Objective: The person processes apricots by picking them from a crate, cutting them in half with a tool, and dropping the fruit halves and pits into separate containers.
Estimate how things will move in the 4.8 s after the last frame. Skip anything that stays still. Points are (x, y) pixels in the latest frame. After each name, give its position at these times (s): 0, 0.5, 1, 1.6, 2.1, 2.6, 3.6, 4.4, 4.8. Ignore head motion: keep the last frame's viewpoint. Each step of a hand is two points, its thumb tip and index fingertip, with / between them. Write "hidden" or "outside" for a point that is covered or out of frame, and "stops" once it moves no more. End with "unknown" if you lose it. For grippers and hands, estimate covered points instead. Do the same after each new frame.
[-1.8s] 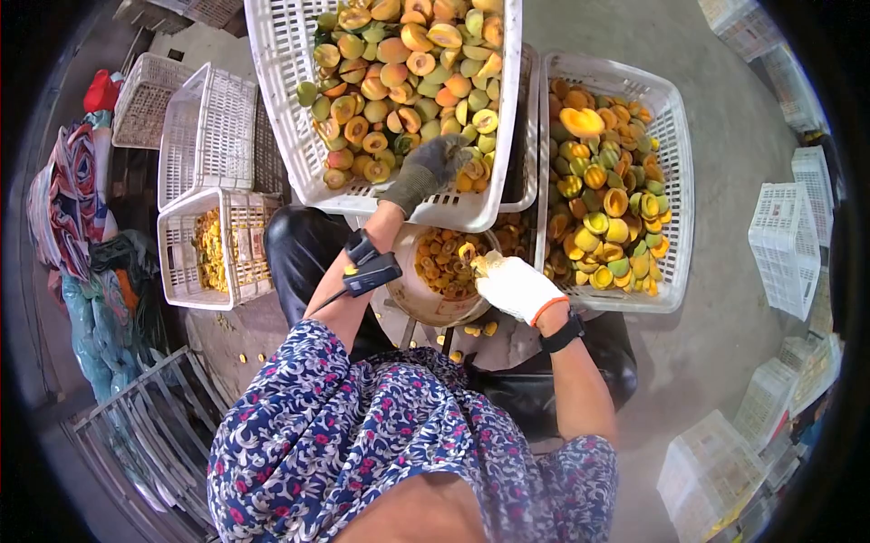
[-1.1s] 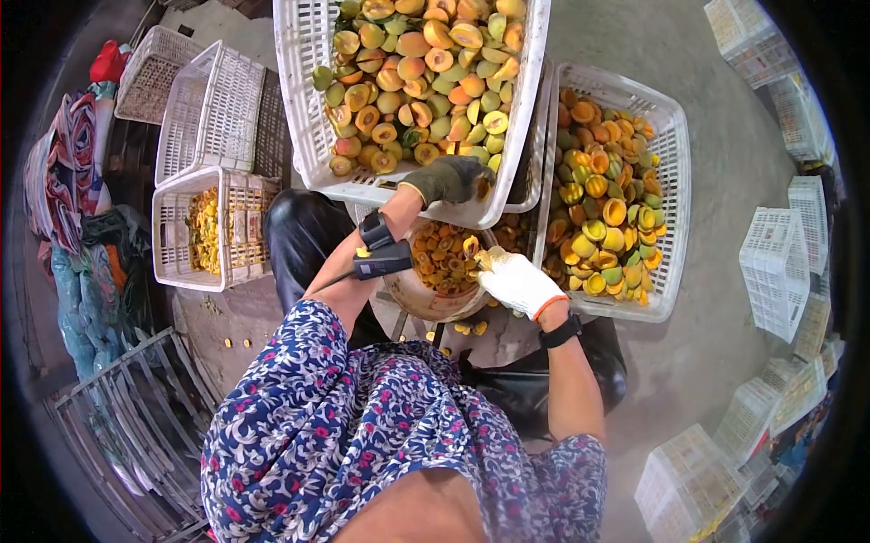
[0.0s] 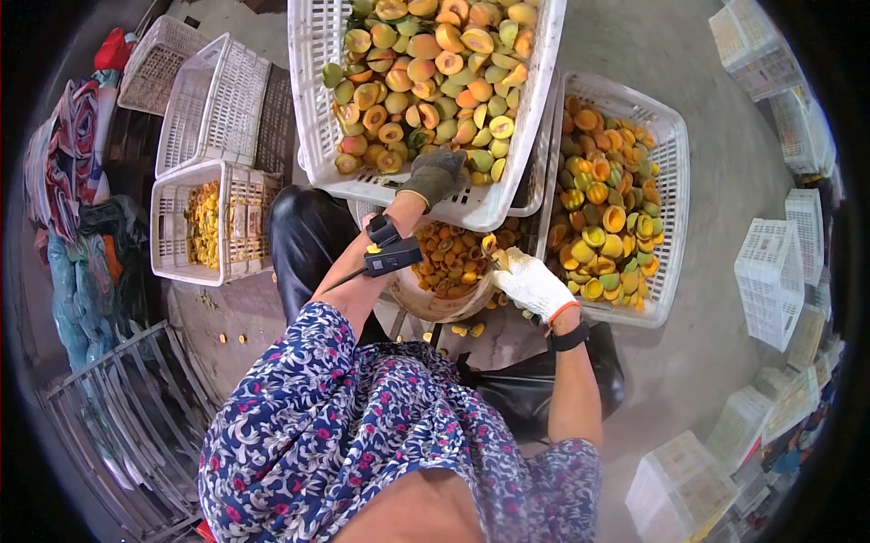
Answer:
metal pitting tool: (495, 252) (487, 295) (508, 209) (503, 220) (486, 237) (499, 285) (488, 234) (503, 211) (496, 212)
orange apricot half: hidden hidden (480, 187) (496, 204) (482, 220) (427, 208) hidden hidden hidden
yellow-green apricot half: (389, 162) (389, 162) (389, 162) (389, 162) (389, 162) (389, 162) (421, 167) (494, 192) (491, 193)
left hand: (467, 177)/(459, 161) (463, 188)/(469, 169) (461, 172)/(489, 170) (486, 192)/(508, 188) (474, 177)/(504, 211) (416, 177)/(446, 190) (425, 165)/(424, 153) (490, 203)/(484, 183) (484, 194)/(500, 180)
right hand: (499, 274)/(506, 272) (484, 298)/(484, 293) (491, 233)/(499, 226) (490, 247)/(498, 237) (475, 259)/(482, 268) (496, 295)/(502, 294) (480, 261)/(484, 260) (490, 229)/(503, 220) (485, 235)/(490, 222)

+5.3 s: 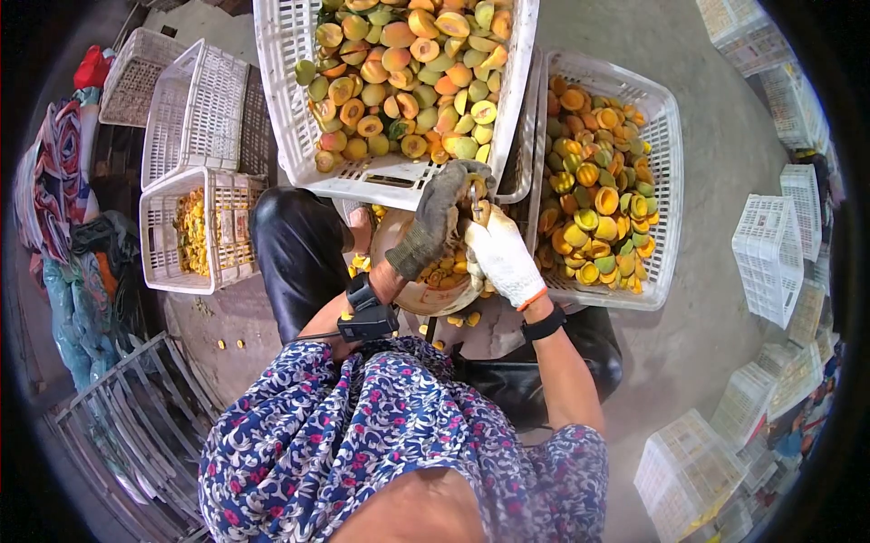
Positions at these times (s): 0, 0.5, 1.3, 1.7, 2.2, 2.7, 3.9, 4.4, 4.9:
metal pitting tool: (478, 205) (466, 230) (456, 265) (455, 243) (483, 185) (487, 192) (463, 264) (453, 241) (478, 196)
yellow-green apricot half: (474, 187) (454, 213) (522, 100) hidden hidden hidden hidden hidden hidden
yellow apricot half: hidden hidden hidden hidden (458, 159) (480, 173) (589, 145) hidden hidden
left hand: (461, 177)/(482, 176) (459, 181)/(473, 213) (445, 79)/(455, 57) (345, 103)/(346, 82) (438, 146)/(459, 133) (468, 174)/(479, 149) (399, 101)/(395, 87) (369, 125)/(367, 115) (458, 188)/(463, 161)
right hand: (470, 227)/(473, 226) (459, 260)/(461, 261) (456, 288)/(467, 290) (457, 266)/(464, 263) (469, 208)/(474, 209) (471, 214)/(473, 214) (461, 285)/(465, 284) (455, 262)/(460, 256) (467, 218)/(472, 208)

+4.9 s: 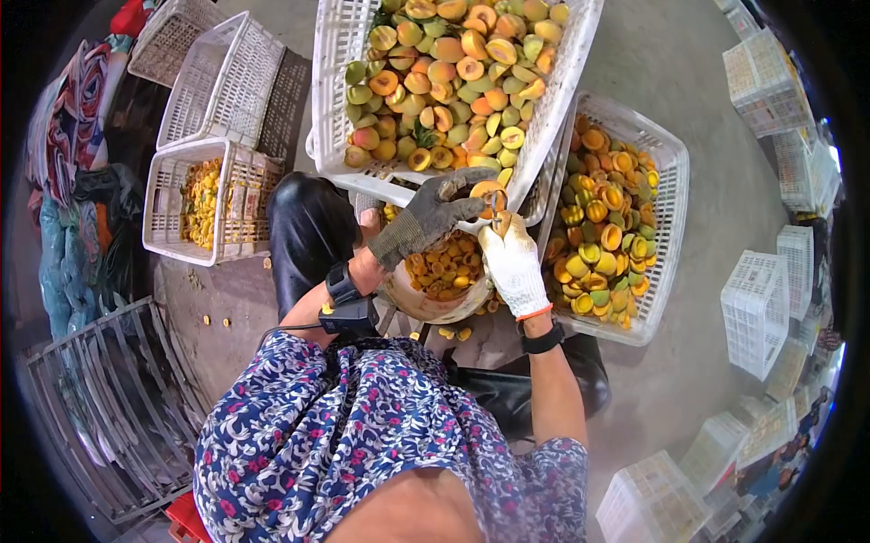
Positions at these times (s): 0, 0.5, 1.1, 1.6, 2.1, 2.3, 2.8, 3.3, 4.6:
metal pitting tool: (499, 214) (483, 223) (471, 243) (466, 276) (455, 268) (485, 228) (505, 209) (488, 221) (470, 244)
orange apricot half: (487, 198) (480, 207) (478, 227) (552, 158) hidden hidden hidden hidden hidden
yellow-green apricot half: (420, 159) (420, 159) (420, 159) (433, 166) (442, 170) (453, 167) (495, 191) (480, 206) (473, 227)
left hand: (487, 204)/(492, 180) (485, 214)/(488, 188) (475, 193)/(491, 224) (470, 130)/(479, 112) (439, 172)/(443, 147) (450, 173)/(449, 150) (496, 205)/(492, 172) (480, 205)/(482, 189) (477, 193)/(484, 222)
right hand: (486, 233)/(491, 225) (471, 241)/(472, 242) (464, 252)/(460, 266) (463, 295)/(463, 300) (450, 284)/(455, 270) (472, 244)/(476, 246) (493, 226)/(506, 221) (477, 237)/(478, 238) (457, 259)/(465, 263)

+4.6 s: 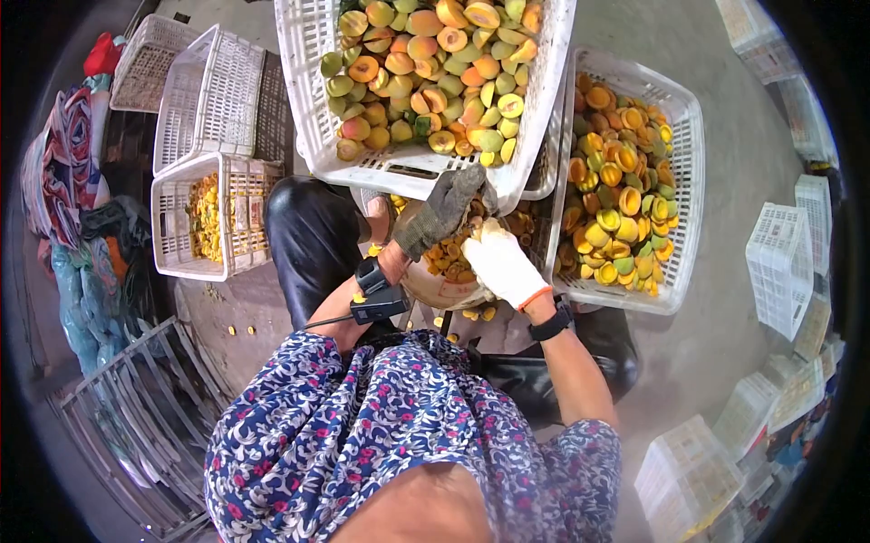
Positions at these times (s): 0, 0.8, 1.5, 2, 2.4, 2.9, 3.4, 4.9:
metal pitting tool: (477, 227) (474, 226) (488, 252) (509, 196) (517, 188) (510, 202) (509, 214) (495, 235)
yellow-green apricot half: (477, 209) (468, 207) (621, 149) hidden hidden hidden hidden hidden
orange apricot half: hidden hidden hidden (474, 131) (507, 171) (509, 185) (498, 194) hidden
left hand: (477, 172)/(489, 201) (465, 155)/(472, 179) (455, 94)/(452, 69) (474, 130)/(472, 117) (512, 193)/(521, 153) (499, 168)/(520, 166) (501, 187)/(504, 164) (405, 114)/(407, 107)
right hand: (465, 244)/(474, 247) (471, 254)/(475, 247) (485, 271)/(489, 267) (500, 222)/(511, 206) (506, 213)/(522, 200) (502, 230)/(503, 217) (500, 232)/(506, 239) (496, 261)/(500, 254)

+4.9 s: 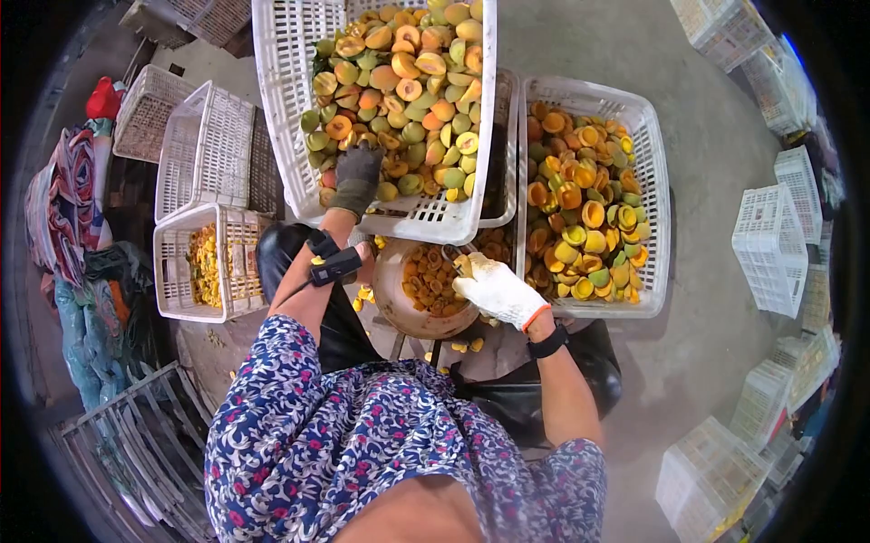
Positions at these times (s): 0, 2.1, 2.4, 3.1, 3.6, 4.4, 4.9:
metal pitting tool: (458, 261) (446, 263) (450, 293) (448, 266) (478, 212) (494, 199) (445, 242)
orange apricot half: hidden (444, 245) (394, 209) hidden hidden hidden hidden
yellow apricot half: hidden hidden hidden hidden (424, 170) (449, 188) (420, 184)
green leaf sprig: hidden hidden hidden hidden (446, 185) (450, 208) (438, 226)
left hand: (376, 162)/(378, 155) (447, 205)/(461, 248) (371, 180)/(398, 188) (414, 190)/(417, 184) (421, 182)/(429, 164) (431, 185)/(454, 171) (404, 192)/(431, 157)
right hand: (461, 283)/(466, 278) (436, 278)/(450, 300) (452, 315)/(455, 311) (445, 291)/(458, 294) (460, 232)/(463, 229) (473, 213)/(486, 199) (440, 261)/(446, 243)

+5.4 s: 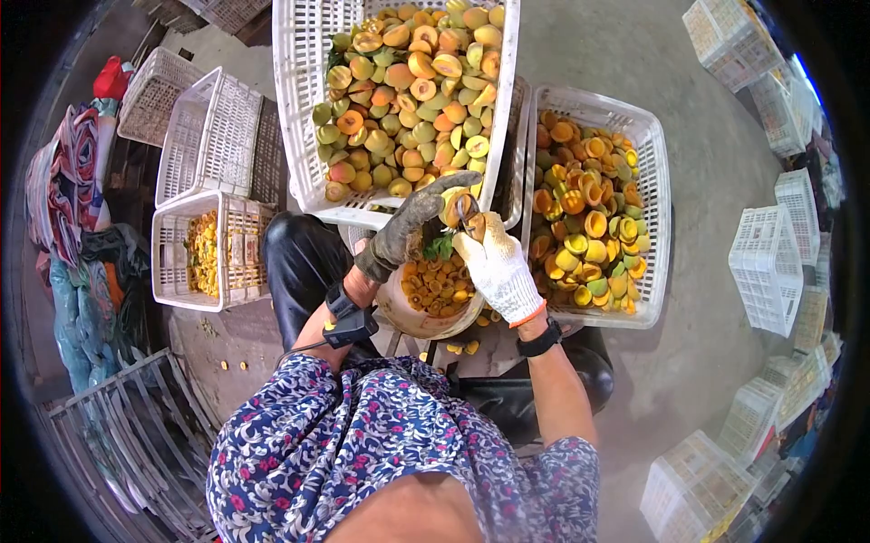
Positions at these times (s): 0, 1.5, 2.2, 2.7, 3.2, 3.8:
metal pitting tool: (472, 219) (465, 243) (466, 260) (453, 290) (455, 285) (480, 266)
yellow apricot half: (457, 206) (455, 228) (468, 242) hidden hidden hidden
green leaf sprig: (439, 247) hidden hidden (427, 272) (443, 281) hidden
left hand: (439, 199)/(473, 182) (443, 189)/(463, 212) (485, 220)/(478, 246) (408, 179)/(418, 169) (378, 149)/(381, 143) (423, 165)/(418, 136)
right hand: (460, 244)/(475, 226) (455, 252)/(460, 277) (439, 274)/(456, 300) (456, 316)/(462, 312) (458, 308)/(465, 306) (475, 280)/(482, 275)

